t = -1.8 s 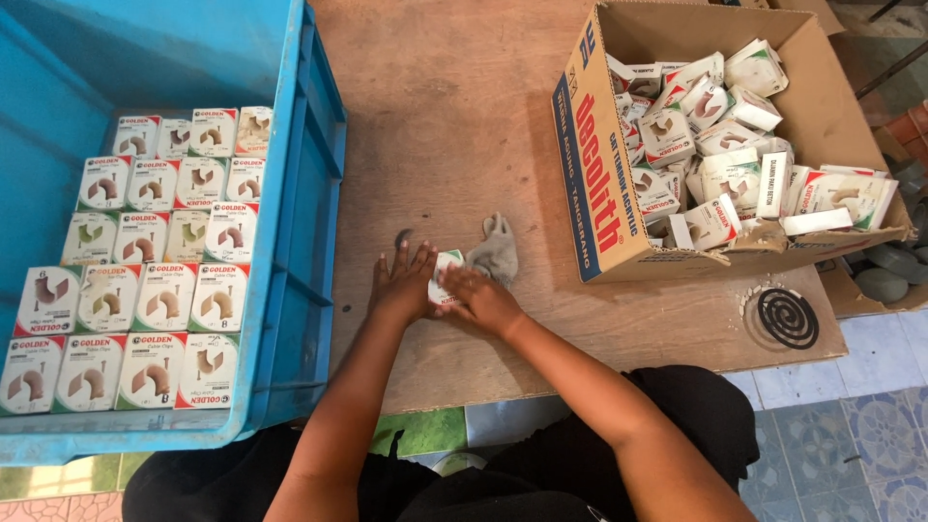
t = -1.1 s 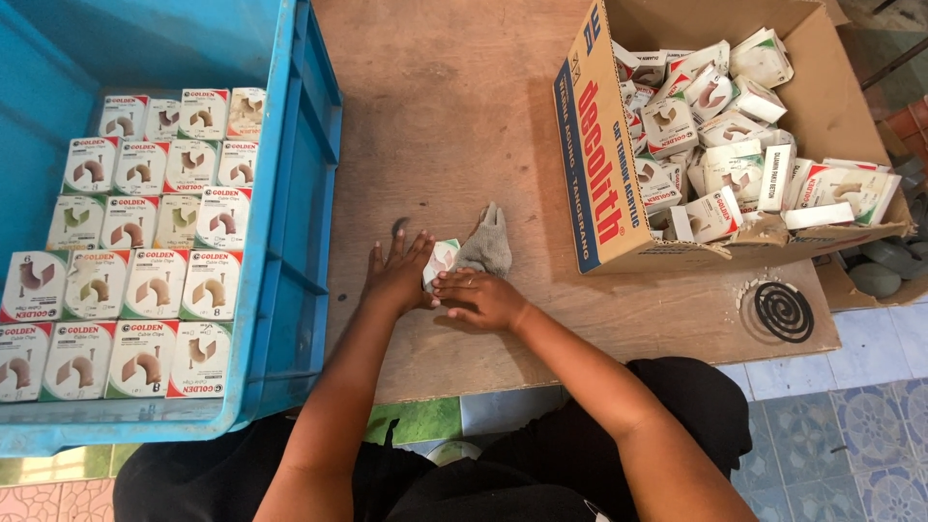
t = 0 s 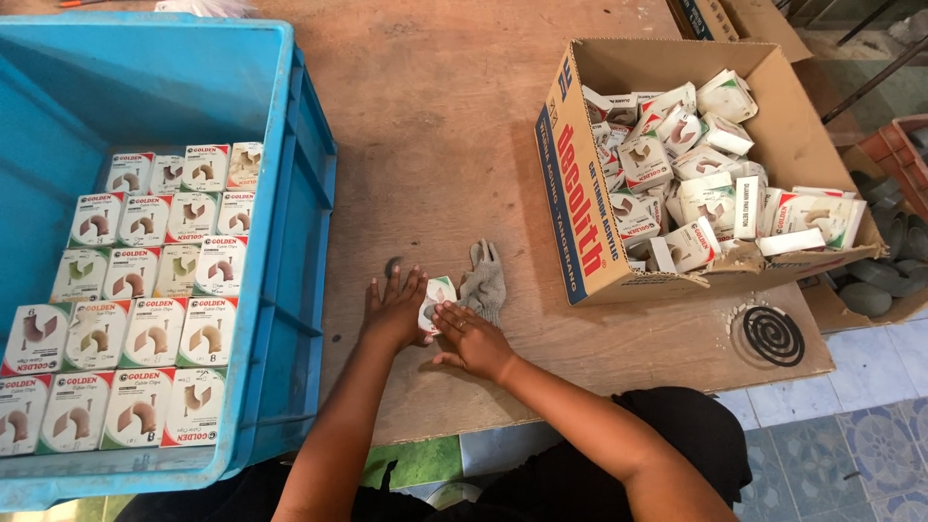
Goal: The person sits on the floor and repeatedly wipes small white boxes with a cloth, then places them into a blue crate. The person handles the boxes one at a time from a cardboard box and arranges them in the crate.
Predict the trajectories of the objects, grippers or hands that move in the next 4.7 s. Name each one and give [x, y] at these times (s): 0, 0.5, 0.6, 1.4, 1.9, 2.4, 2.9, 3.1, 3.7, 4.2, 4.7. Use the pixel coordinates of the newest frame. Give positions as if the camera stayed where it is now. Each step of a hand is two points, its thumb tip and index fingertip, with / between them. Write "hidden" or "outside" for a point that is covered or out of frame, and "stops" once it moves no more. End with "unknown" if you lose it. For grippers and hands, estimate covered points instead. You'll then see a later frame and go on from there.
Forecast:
gray cloth glove: [484, 284] [477, 286] [483, 281] [482, 278] [482, 284] [479, 283] [483, 280] [482, 277] [479, 281] [483, 276] [491, 267]
right hand: [431, 363]/[433, 316] [432, 362]/[429, 326] [429, 337]/[428, 304] [419, 321]/[421, 286] [429, 353]/[433, 319] [447, 353]/[441, 333] [421, 330]/[422, 294] [419, 332]/[419, 295] [423, 349]/[418, 316] [429, 319]/[428, 295] [442, 345]/[425, 284]

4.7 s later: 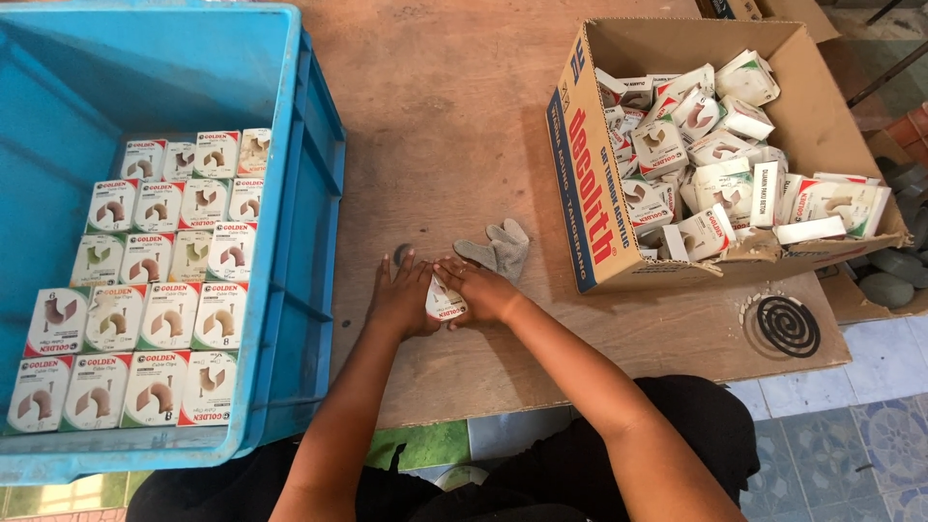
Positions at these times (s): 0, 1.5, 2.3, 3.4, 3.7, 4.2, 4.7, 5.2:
gray cloth glove: [500, 251] [500, 251] [499, 247] [479, 260] [481, 262] [486, 262] [480, 265] [494, 249]
left hand: [441, 325]/[431, 267] [451, 323]/[440, 275] [446, 322]/[431, 259] [426, 317]/[424, 243] [437, 321]/[424, 244] [440, 323]/[430, 245] [437, 327]/[429, 239] [437, 324]/[428, 252]
right hand: [450, 329]/[434, 269] [448, 313]/[442, 289] [476, 258]/[466, 251] [409, 302]/[416, 269] [428, 318]/[429, 287] [438, 318]/[435, 289] [436, 340]/[428, 311] [450, 277]/[448, 252]

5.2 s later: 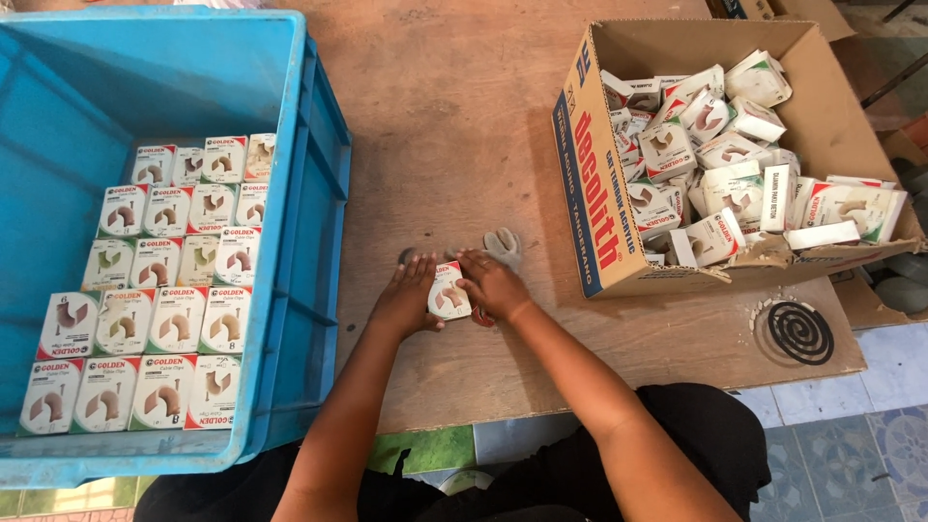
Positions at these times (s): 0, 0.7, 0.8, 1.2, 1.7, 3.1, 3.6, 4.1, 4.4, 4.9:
small white Golden cable clip box: [450, 291] [451, 298] [450, 299] [457, 301] [482, 291] [156, 109] [164, 130] [186, 151] [196, 163] [184, 156]
left hand: [442, 329]/[434, 256] [448, 334]/[439, 273] [447, 330]/[438, 273] [449, 336]/[445, 271] [469, 330]/[460, 259] [166, 166]/[149, 83] [168, 169]/[166, 115] [180, 170]/[191, 134] [207, 192]/[209, 153] [186, 188]/[191, 148]
right hand: [456, 282]/[455, 257] [459, 333]/[443, 269] [457, 329]/[443, 271] [465, 333]/[449, 272] [495, 328]/[475, 259] [182, 152]/[161, 76] [187, 159]/[163, 104] [194, 181]/[188, 128] [191, 191]/[191, 139] [190, 179]/[186, 140]

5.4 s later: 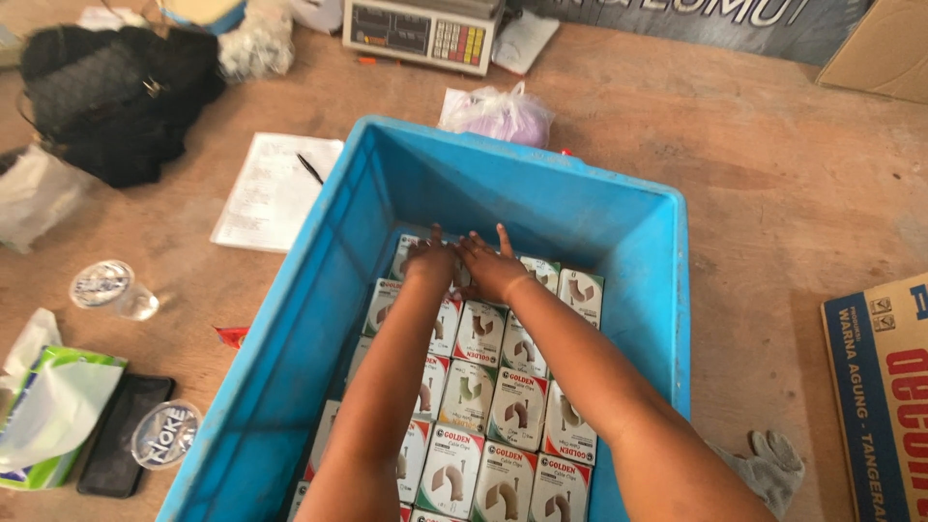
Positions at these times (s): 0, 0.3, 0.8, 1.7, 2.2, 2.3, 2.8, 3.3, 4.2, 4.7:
small white Golden cable clip box: [461, 273] hidden hidden [494, 313] stops
left hand: [447, 279]/[452, 249] [455, 288]/[466, 228] [543, 414]/[526, 322] outside outside outside outside outside outside outside
right hand: [454, 298]/[456, 249] [465, 304]/[464, 239] [550, 415]/[528, 331] outside outside outside outside outside outside outside

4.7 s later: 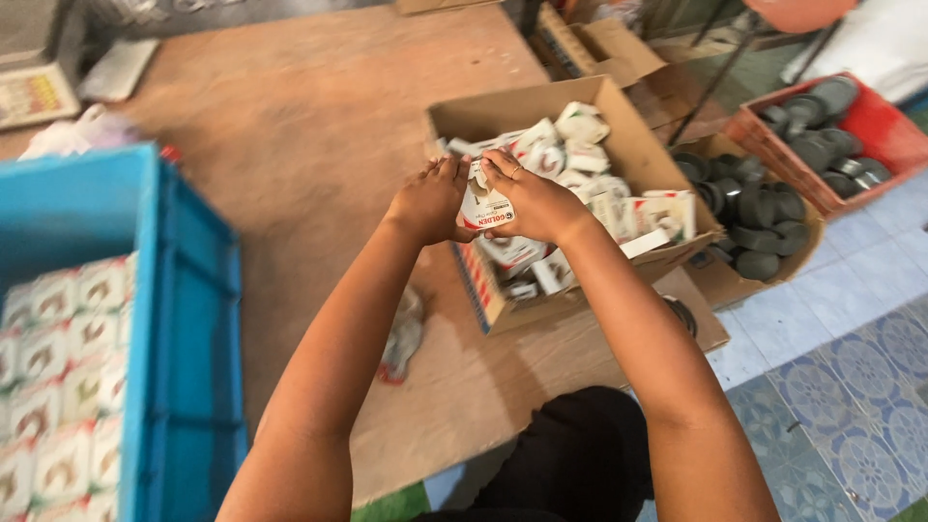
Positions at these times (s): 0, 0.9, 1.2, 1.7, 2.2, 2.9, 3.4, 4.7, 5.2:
gray cloth glove: [402, 331] [402, 331] [402, 331] [398, 314] [383, 339] [387, 337] [384, 339] [380, 350] [378, 338]
small white Golden cable clip box: [486, 199] [342, 375] [343, 372] [344, 370] [342, 369] [337, 374] stops
left hand: [471, 244]/[463, 162] [339, 409]/[321, 354] [339, 408]/[325, 352] [341, 410]/[324, 352] [341, 409]/[325, 351] [341, 405]/[327, 358] [345, 408]/[327, 357] [337, 411]/[317, 351] [335, 405]/[309, 346]
right hand: [492, 241]/[486, 170] [355, 406]/[336, 352] [355, 413]/[338, 349] [373, 331]/[361, 311] [366, 406]/[344, 379] [323, 410]/[337, 353] [329, 431]/[339, 366] [332, 453]/[335, 393] [324, 420]/[326, 368]

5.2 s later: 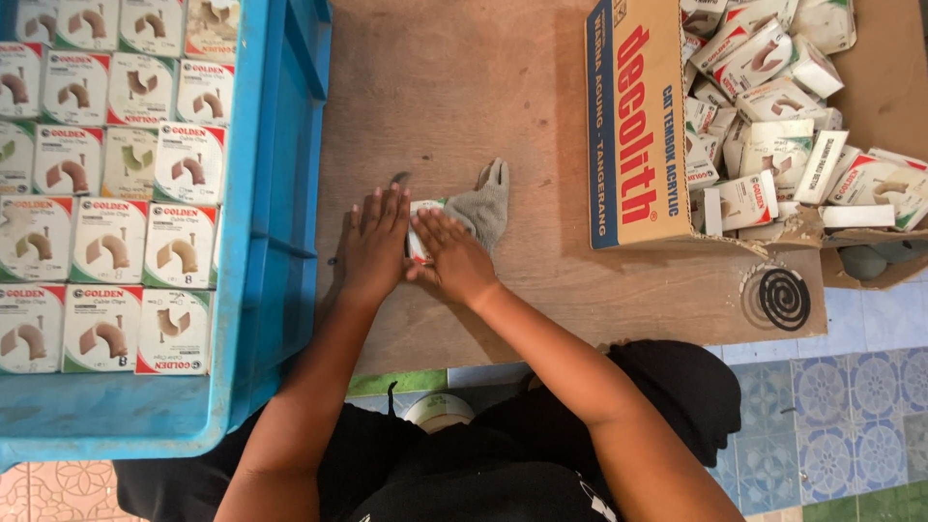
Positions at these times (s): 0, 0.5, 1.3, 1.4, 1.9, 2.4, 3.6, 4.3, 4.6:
right hand: [403, 278]/[412, 221] [400, 260]/[415, 206] [409, 251]/[430, 200] [409, 264]/[431, 209] [412, 291]/[432, 231] [426, 311]/[435, 252] [410, 253]/[413, 209] [420, 259]/[427, 214] [417, 273]/[429, 222]

